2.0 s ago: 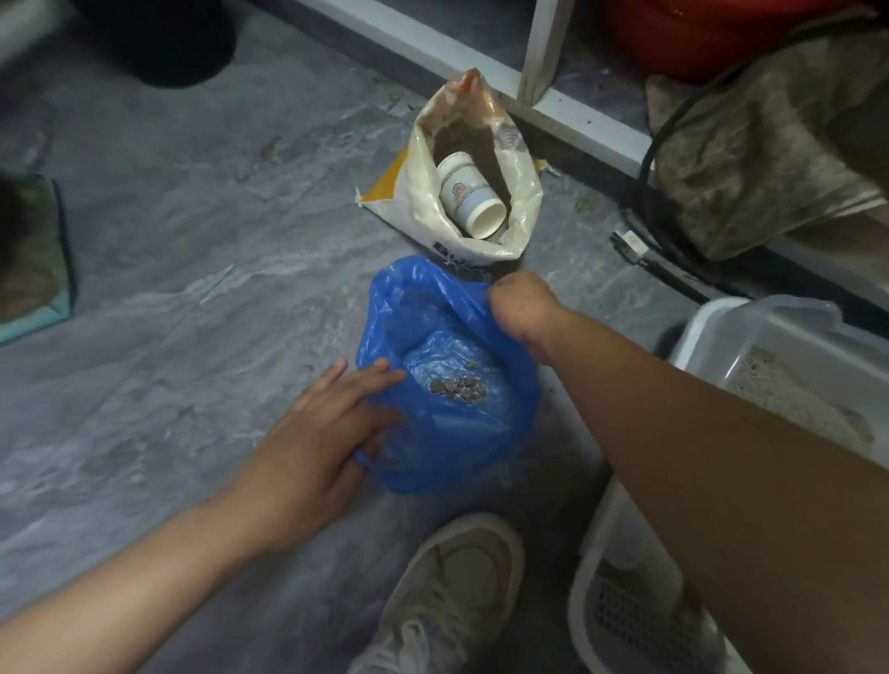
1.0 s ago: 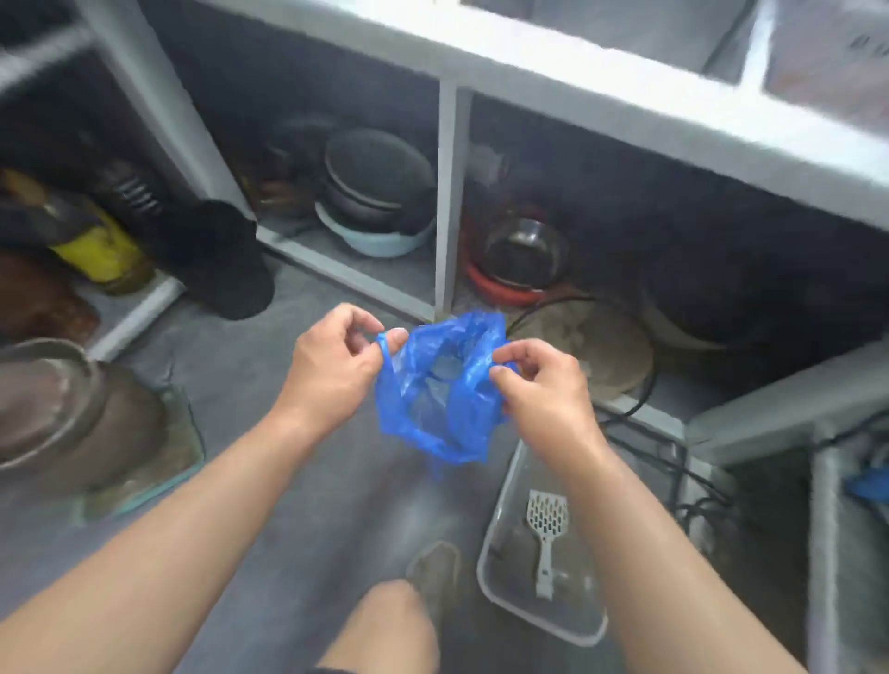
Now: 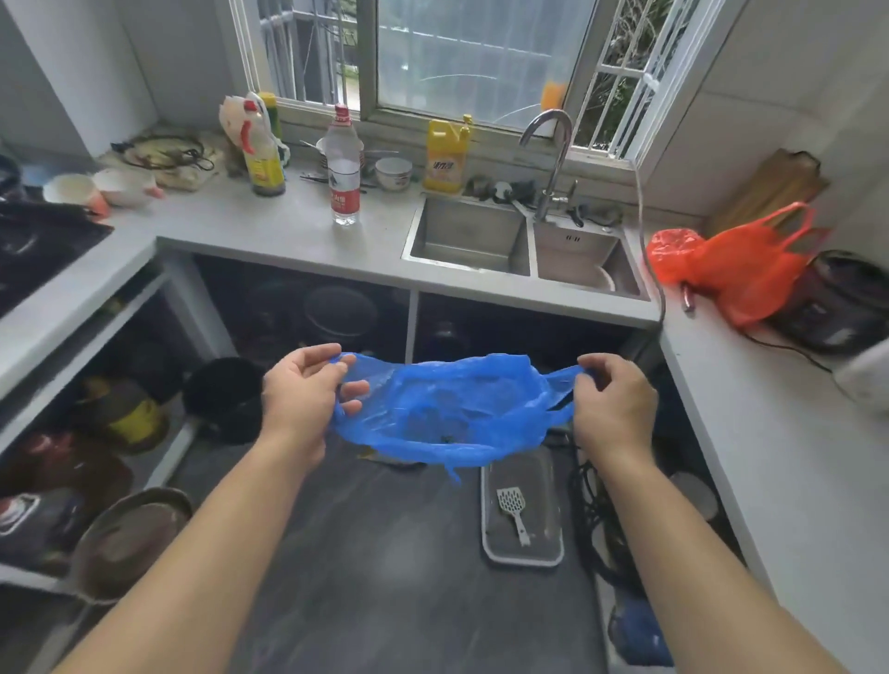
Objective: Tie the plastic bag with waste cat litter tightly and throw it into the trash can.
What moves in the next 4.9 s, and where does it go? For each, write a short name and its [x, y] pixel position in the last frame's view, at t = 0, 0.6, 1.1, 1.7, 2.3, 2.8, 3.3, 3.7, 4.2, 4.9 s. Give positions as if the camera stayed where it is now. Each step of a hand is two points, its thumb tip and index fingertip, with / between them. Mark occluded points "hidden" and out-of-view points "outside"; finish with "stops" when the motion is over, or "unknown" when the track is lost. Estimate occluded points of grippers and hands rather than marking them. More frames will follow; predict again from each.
blue plastic bag: [451, 410] [455, 445] [462, 449] [455, 447] [468, 438] [550, 492] [510, 449] [519, 463] [503, 451] [492, 467]
left hand: [346, 363]/[340, 353] [317, 396]/[316, 382] [364, 373]/[361, 362] [363, 393]/[378, 371] [472, 325]/[473, 345] [518, 410]/[532, 398] [502, 353]/[524, 375] [488, 353]/[513, 357] [505, 344]/[518, 348] [496, 296]/[478, 324]
right hand: [589, 375]/[580, 357] [617, 422]/[610, 405] [570, 395]/[573, 387] [553, 371]/[551, 362] [507, 351]/[506, 339] [506, 360]/[506, 354] [529, 341]/[529, 352] [535, 369]/[538, 360] [545, 339]/[539, 334] [481, 408]/[490, 413]

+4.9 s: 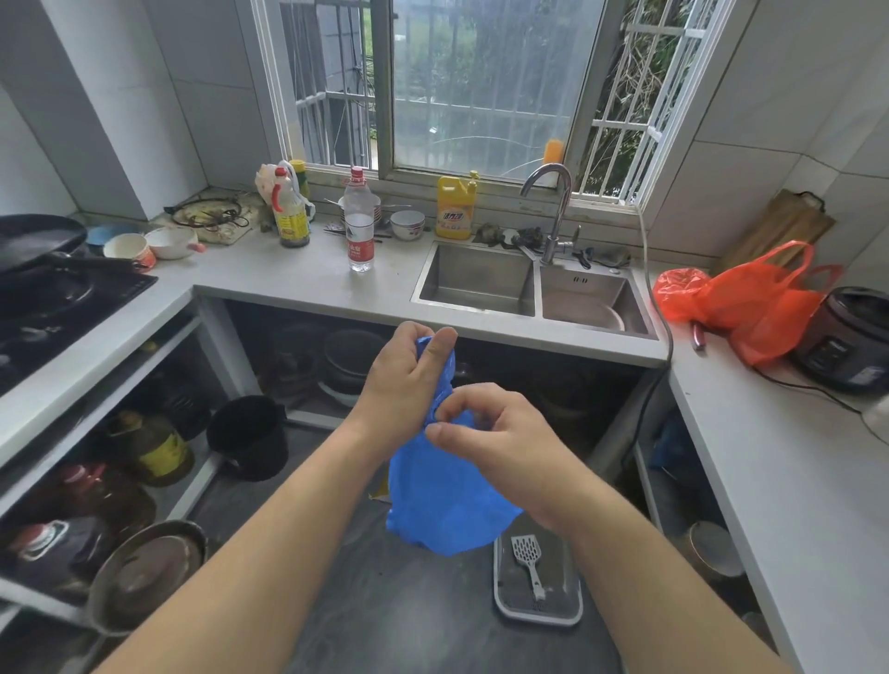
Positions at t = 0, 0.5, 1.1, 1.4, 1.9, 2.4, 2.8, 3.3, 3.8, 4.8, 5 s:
blue plastic bag: [442, 486] [458, 454] [434, 486] [457, 469] [458, 460] [473, 478] [476, 508] [476, 467] [478, 493] [361, 566] [321, 528]
left hand: [450, 328]/[439, 354] [464, 372]/[449, 374] [468, 358]/[452, 364] [464, 359]/[449, 361] [483, 364]/[468, 373] [476, 393]/[460, 391] [476, 412]/[456, 411] [355, 413]/[346, 413] [348, 445]/[343, 438] [326, 484]/[321, 474] [282, 454]/[282, 450]
right hand: [428, 429]/[437, 434] [478, 396]/[477, 403] [447, 421]/[448, 430] [475, 409]/[484, 428] [493, 416]/[493, 407] [509, 387]/[507, 361] [486, 404]/[490, 412] [585, 443]/[578, 444] [596, 449]/[598, 450] [353, 485]/[345, 477] [291, 459]/[292, 445]

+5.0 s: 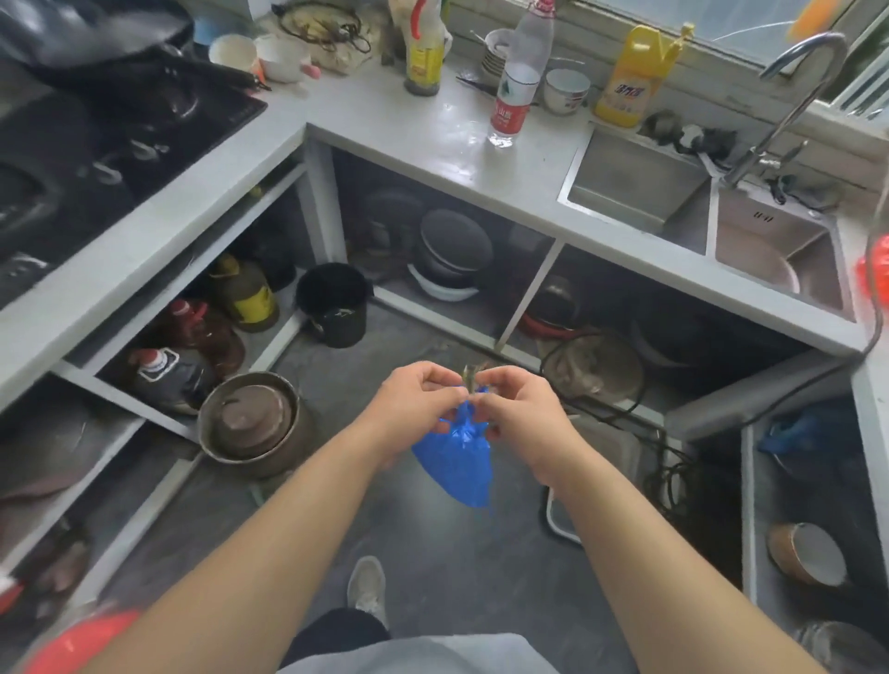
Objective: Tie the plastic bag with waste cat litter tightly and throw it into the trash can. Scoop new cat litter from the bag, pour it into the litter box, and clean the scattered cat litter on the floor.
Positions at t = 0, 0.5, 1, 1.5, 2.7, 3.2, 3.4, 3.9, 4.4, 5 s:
blue plastic bag: [457, 456] [420, 381] [396, 314] [354, 306] [335, 304] stops
left hand: [465, 392]/[459, 384] [422, 306]/[414, 300] [385, 236]/[382, 229] [339, 219]/[337, 215] [323, 263]/[329, 258] [332, 268]/[335, 265] [346, 264]/[348, 261] [391, 241]/[391, 238] [399, 308]/[409, 300] [426, 456]/[441, 435]
right hand: [476, 402]/[474, 383] [426, 312]/[419, 295] [420, 243]/[413, 240] [382, 240]/[379, 239] [372, 279]/[368, 282] [375, 280]/[371, 283] [384, 277]/[380, 278] [439, 260]/[445, 265] [428, 329]/[450, 329] [454, 490]/[478, 492]

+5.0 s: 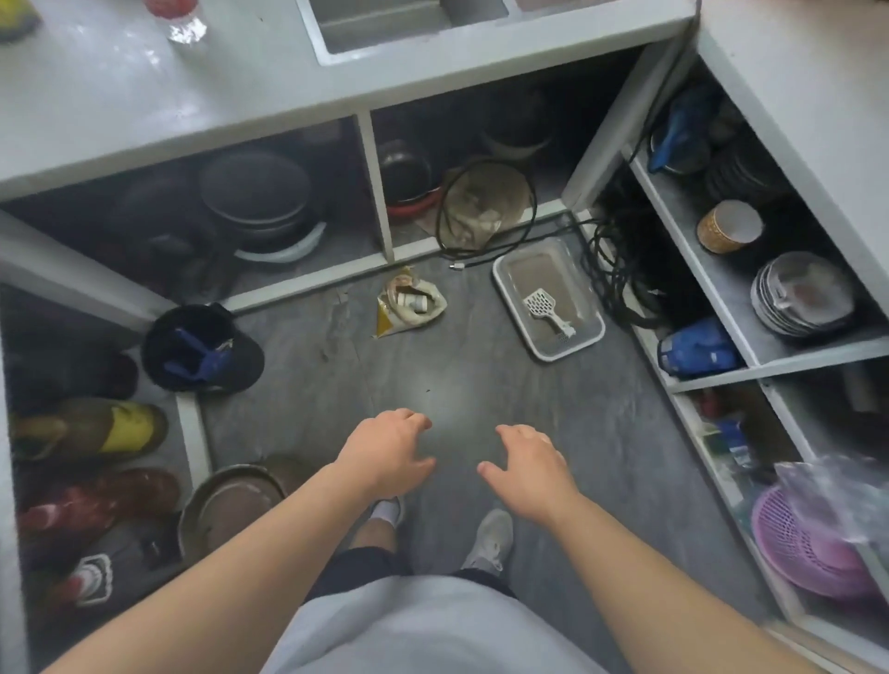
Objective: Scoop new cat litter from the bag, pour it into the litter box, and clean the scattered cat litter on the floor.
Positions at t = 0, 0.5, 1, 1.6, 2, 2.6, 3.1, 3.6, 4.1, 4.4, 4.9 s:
left hand: [434, 456]/[427, 417] [567, 534]/[555, 487] [525, 475]/[513, 438] [561, 432]/[540, 398] [522, 392]/[501, 377] [499, 325]/[480, 315] [453, 336]/[441, 331] [416, 325]/[410, 325] [414, 311]/[405, 331] [410, 309]/[403, 321] [403, 314]/[402, 327]
right hand: [484, 460]/[501, 433] [629, 549]/[642, 527] [605, 495]/[622, 468] [616, 427]/[622, 404] [584, 389]/[588, 377] [553, 329]/[551, 315] [476, 320]/[477, 309] [433, 316]/[432, 309] [425, 328]/[425, 318] [425, 326]/[423, 319] [407, 309]/[392, 298]

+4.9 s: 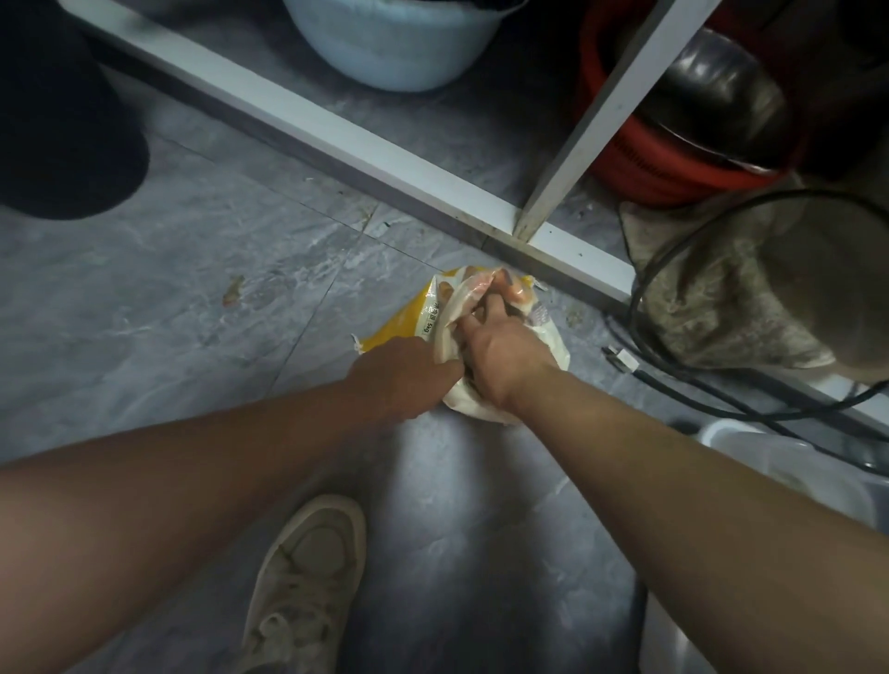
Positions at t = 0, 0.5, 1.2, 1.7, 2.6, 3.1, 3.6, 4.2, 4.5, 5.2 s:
white paper cup: [491, 344] [490, 336] [499, 352] [527, 358] [737, 446] outside outside outside outside outside
white slotted litter scoop: [741, 604] [741, 604] [741, 604] [741, 604] [741, 604] [741, 604] [734, 621] [792, 604] [756, 582] [775, 584]
yellow and white cat litter bag: [472, 333] [476, 335] [483, 335] [492, 337] [572, 352] [572, 352] hidden hidden hidden hidden
left hand: [455, 361]/[426, 383] [467, 363]/[426, 376] [467, 341]/[432, 363] [472, 326]/[423, 346] [731, 492]/[760, 412] [861, 620]/outside outside [790, 651]/outside [764, 634]/[791, 647] [804, 659]/[812, 651]
right hand: [470, 356]/[461, 305] [488, 363]/[483, 338] [504, 378]/[517, 374] [530, 398]/[548, 386] [721, 489]/[773, 431] outside outside outside outside outside

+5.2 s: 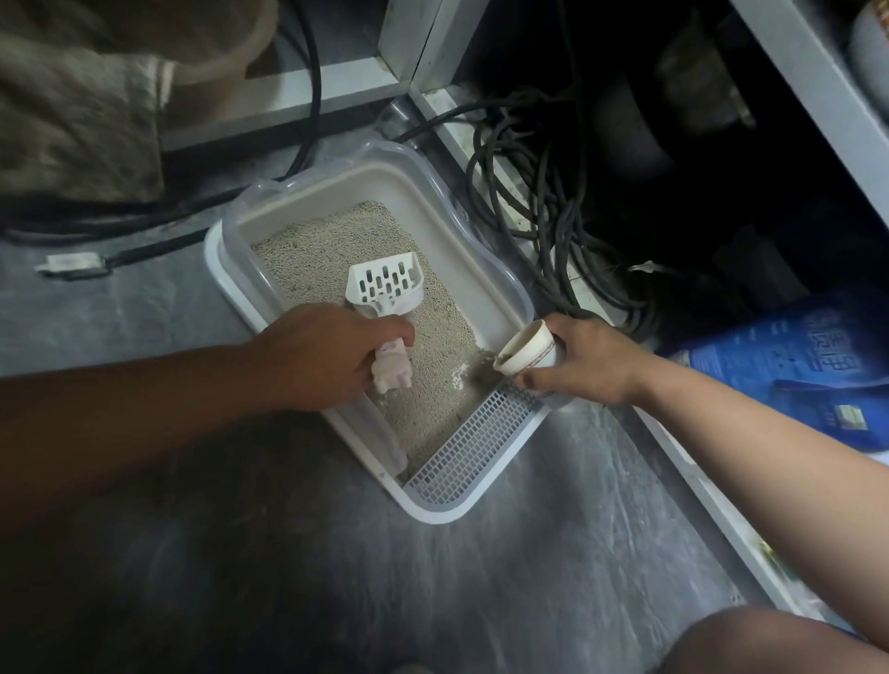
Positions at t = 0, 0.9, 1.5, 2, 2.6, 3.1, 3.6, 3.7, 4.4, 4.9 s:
white paper cup: [531, 356] [542, 357] [544, 351] [470, 378] [471, 392] [459, 384] [458, 384] [460, 376] [479, 342] [487, 318]
white slotted litter scoop: [388, 308] [388, 304] [388, 305] [374, 281] [375, 286] [362, 288] [349, 289] [348, 289] [337, 273] [336, 278]
left hand: [394, 367]/[408, 346] [392, 364]/[407, 338] [391, 363]/[408, 338] [350, 348]/[392, 310] [348, 348]/[390, 312] [339, 348]/[382, 307] [334, 350]/[372, 308] [331, 347]/[372, 308] [325, 342]/[362, 298] [328, 344]/[363, 301]
right hand: [519, 380]/[529, 347] [530, 380]/[543, 350] [532, 372]/[546, 340] [465, 409]/[469, 364] [461, 423]/[471, 381] [446, 410]/[462, 371] [444, 412]/[463, 374] [445, 405]/[468, 369] [457, 361]/[488, 331] [462, 343]/[501, 315]

